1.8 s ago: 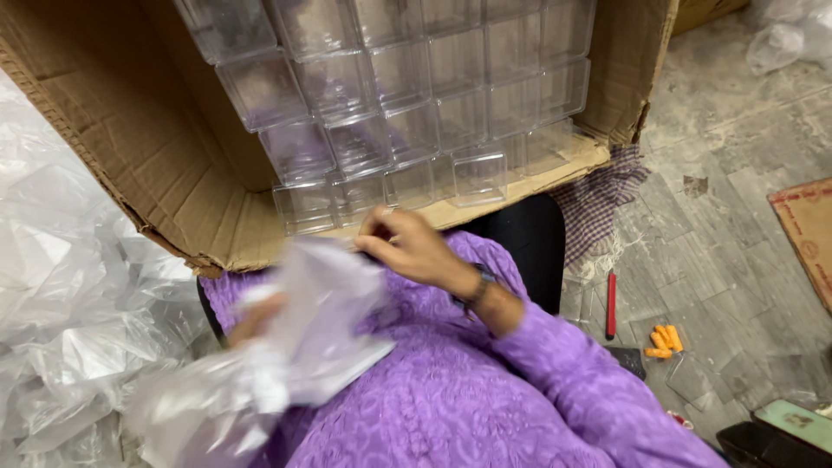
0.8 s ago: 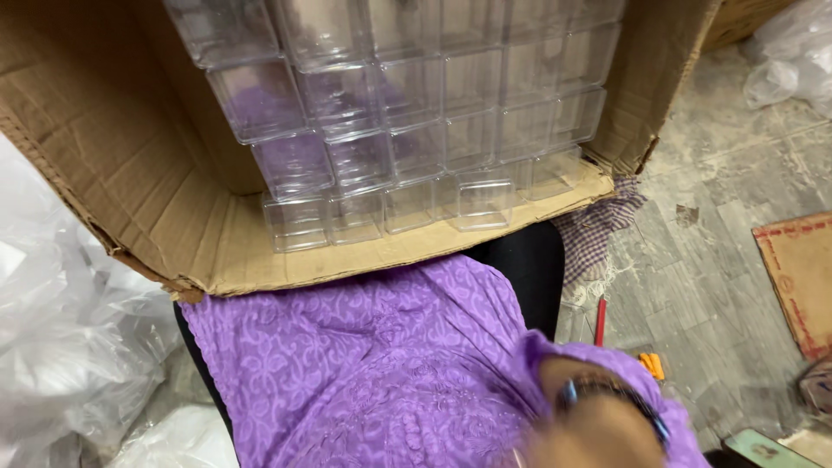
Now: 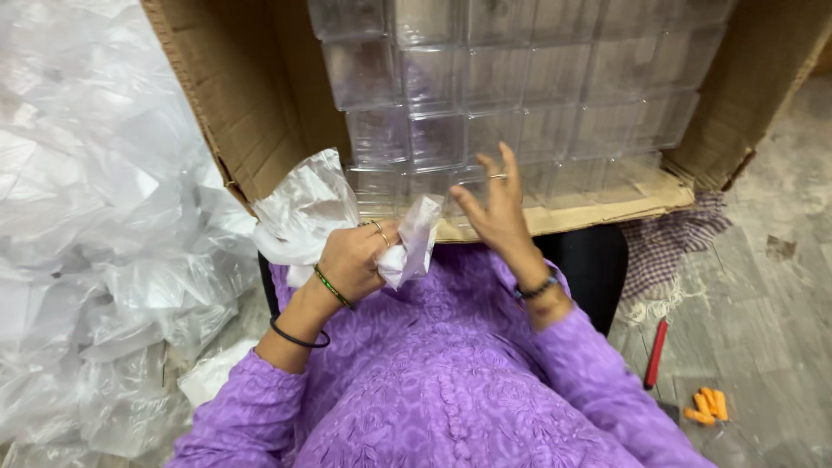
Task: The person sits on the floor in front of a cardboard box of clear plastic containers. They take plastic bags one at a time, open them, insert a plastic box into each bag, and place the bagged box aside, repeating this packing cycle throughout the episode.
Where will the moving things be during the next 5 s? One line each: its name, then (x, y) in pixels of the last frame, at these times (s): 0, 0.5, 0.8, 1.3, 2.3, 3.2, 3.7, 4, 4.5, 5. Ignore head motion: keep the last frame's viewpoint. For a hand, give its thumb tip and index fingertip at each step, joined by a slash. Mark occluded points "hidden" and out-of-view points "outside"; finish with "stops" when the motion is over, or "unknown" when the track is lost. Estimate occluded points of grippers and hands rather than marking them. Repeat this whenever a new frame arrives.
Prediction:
bunch of thin plastic bags: (331, 227) (387, 266) (396, 281) (406, 297) (383, 296) (381, 304) (332, 209) (297, 143) (230, 13) (298, 18)
clear plastic bag: hidden hidden hidden hidden (435, 304) (429, 277) hidden hidden hidden hidden
clear plastic box: (478, 195) (478, 195) (478, 195) (478, 195) (478, 195) (432, 298) hidden hidden hidden hidden
clear plastic bag: hidden hidden hidden hidden hidden hidden hidden hidden (318, 64) (336, 57)
left hand: (401, 258)/(404, 237) (368, 194)/(361, 164) (417, 236)/(406, 178) (414, 238)/(407, 209) (400, 231)/(406, 228) (419, 268)/(430, 269) unknown
right hand: (448, 202)/(475, 155) (436, 311)/(429, 307) (452, 249)/(448, 218) (434, 236)/(430, 218) (490, 236)/(486, 227) (460, 195)/(456, 194) (409, 221)/(415, 229) (471, 201)/(472, 203) outside outside

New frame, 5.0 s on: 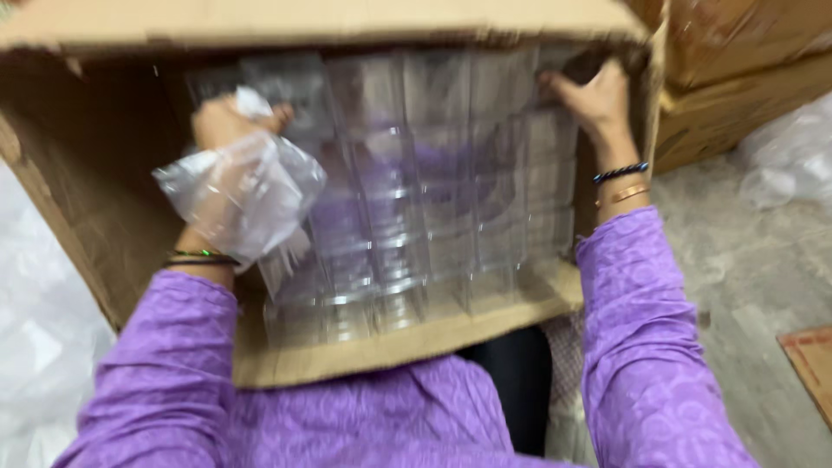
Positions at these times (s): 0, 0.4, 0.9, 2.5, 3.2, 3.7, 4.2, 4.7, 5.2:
bunch of thin plastic bags: (221, 175) (173, 387) (234, 404) (191, 370) (218, 419) (222, 430) (226, 436) (224, 430) (233, 440)
row of clear plastic boxes: (397, 91) (429, 281) (421, 310) (409, 306) stops
row of clear plastic boxes: (410, 156) hidden hidden (401, 224) (415, 322) (412, 324) (413, 325) (413, 325) (410, 332)
clear plastic bag: (260, 202) (239, 445) (289, 429) (203, 396) (263, 463) (244, 459) (234, 460) (238, 461) (243, 463)
left hand: (290, 111)/(262, 123) (282, 319)/(249, 339) (311, 343)/(288, 341) (231, 280)/(198, 258) (291, 358)/(262, 359) (281, 360)/(270, 339) (281, 360)/(269, 340) (284, 359)/(271, 337) (263, 355)/(251, 341)
right hand: (543, 71)/(580, 67) (540, 255)/(590, 209) (508, 300)/(552, 255) unknown

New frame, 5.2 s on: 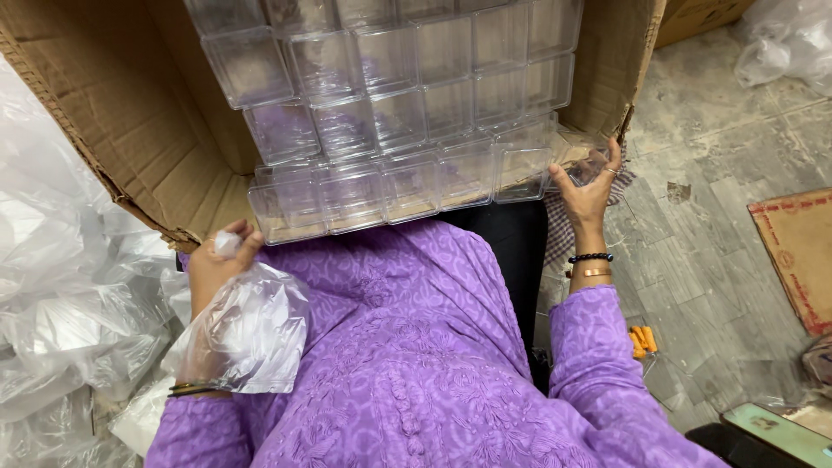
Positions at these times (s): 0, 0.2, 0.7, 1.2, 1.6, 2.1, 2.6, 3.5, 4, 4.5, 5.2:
bunch of thin plastic bags: (241, 312) (233, 312) (324, 264) (395, 211) (413, 233) (405, 243) (412, 253) (389, 239) (433, 292) (433, 294) (429, 302)
clear plastic box: (581, 159) (583, 162) (503, 254) (543, 256) stops
clear plastic bag: (254, 331) (246, 338) (341, 314) (367, 286) (361, 301) (348, 300) (356, 294) (397, 306) (376, 232) (373, 265) (396, 249)
left hand: (259, 234)/(244, 224) (238, 229)/(237, 227) (409, 216)/(419, 212) (442, 194)/(455, 162) (431, 198)/(433, 176) (436, 211)/(432, 189) (443, 222)/(442, 202) (452, 238)/(447, 233) (463, 242)/(454, 239) (470, 251)/(460, 245) (452, 272)/(454, 253)
right hand: (552, 167)/(613, 139) (555, 168)/(622, 142) (484, 264)/(533, 214) (455, 242)/(457, 211) (487, 229)/(497, 223) (480, 216)/(488, 215) (465, 225)/(463, 225) (484, 236)/(484, 230) (492, 239)/(490, 239) (500, 237)/(494, 245) (508, 237)/(504, 241)

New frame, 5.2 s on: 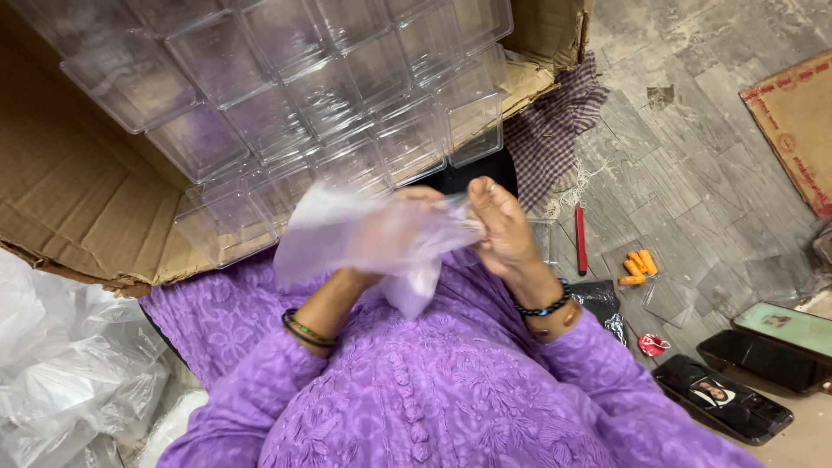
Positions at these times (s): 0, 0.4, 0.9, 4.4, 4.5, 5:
bunch of thin plastic bags: (411, 279) (430, 273) (412, 275) (198, 402) (206, 395) (230, 364)
clear plastic box: (489, 231) (489, 231) (462, 205) hidden hidden hidden
clear plastic bag: (364, 234) (451, 170) (452, 201) hidden hidden hidden
left hand: (428, 244)/(426, 223) (435, 221)/(440, 214) (432, 220)/(438, 223) (138, 320)/(143, 314) (153, 309)/(153, 303) (159, 266)/(181, 255)
right hand: (478, 194)/(475, 199) (509, 192)/(513, 180) (491, 219)/(488, 221) unknown

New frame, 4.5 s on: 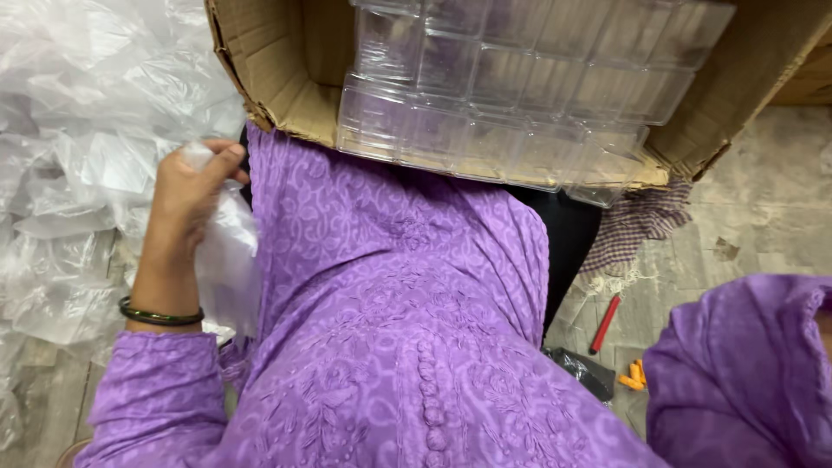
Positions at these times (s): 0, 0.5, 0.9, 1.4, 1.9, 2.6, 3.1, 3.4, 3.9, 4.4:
bunch of thin plastic bags: (227, 254) (272, 239) (350, 196) (344, 207) (302, 261) (278, 225) (222, 334) (188, 276) (231, 159) (335, 201)
clear plastic bag: hidden hidden hidden (355, 235) (354, 256) (313, 193) (312, 263) (210, 168) hidden hidden
clear plastic box: (370, 127) (370, 127) (370, 127) (370, 127) (370, 127) (303, 207) (311, 275) (205, 166) hidden hidden
left hand: (238, 153)/(238, 149) (278, 120)/(292, 125) (361, 124)/(365, 92) (369, 174)/(365, 168) (322, 215)/(339, 224) (306, 192)/(313, 177) (260, 273)/(292, 269) (143, 123)/(180, 137) (184, 59)/(192, 54) (339, 148)/(331, 159)
right hand: (825, 313)/outside (639, 243)/(684, 183) (388, 178)/(388, 143) (416, 158)/(411, 163) (408, 182)/(405, 187) (375, 150)/(376, 157) (275, 193)/(276, 190) (293, 199)/(288, 173) (342, 133)/(338, 127) (377, 154)/(371, 150)

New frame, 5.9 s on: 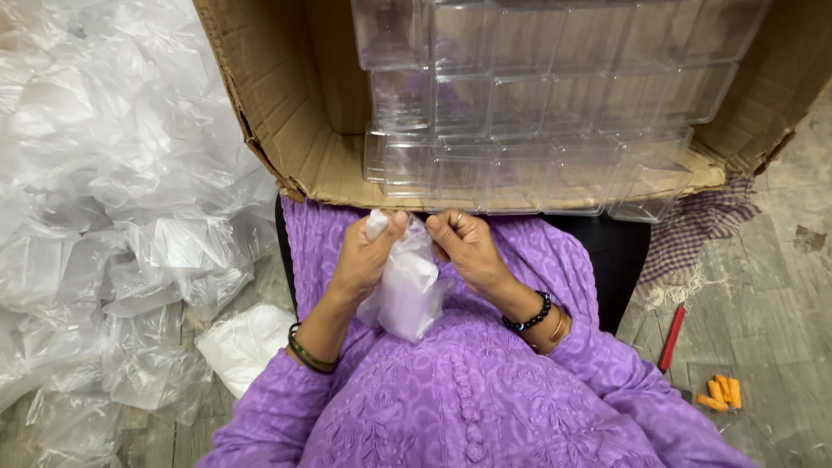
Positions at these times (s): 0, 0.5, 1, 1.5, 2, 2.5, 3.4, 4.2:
bunch of thin plastic bags: (406, 283) (409, 280) (403, 299) (407, 273) (344, 319) (300, 331) (345, 241) (422, 271)
clear plastic bag: hidden hidden (425, 268) (414, 208) (322, 268) (264, 200) hidden hidden
clear plastic box: (462, 179) (462, 179) (462, 179) (448, 186) (326, 272) (262, 199) hidden hidden
left hand: (400, 217)/(407, 229) (411, 211)/(411, 228) (416, 232)/(428, 245) (433, 179)/(432, 165) (301, 241)/(309, 228) (243, 271)/(236, 222) (331, 191)/(324, 173) (415, 211)/(427, 214)
right hand: (435, 221)/(434, 235) (445, 207)/(433, 215) (455, 212)/(452, 221) (486, 173)/(488, 157) (362, 228)/(364, 234) (310, 244)/(310, 240) (362, 179)/(358, 173) (458, 189)/(451, 204)

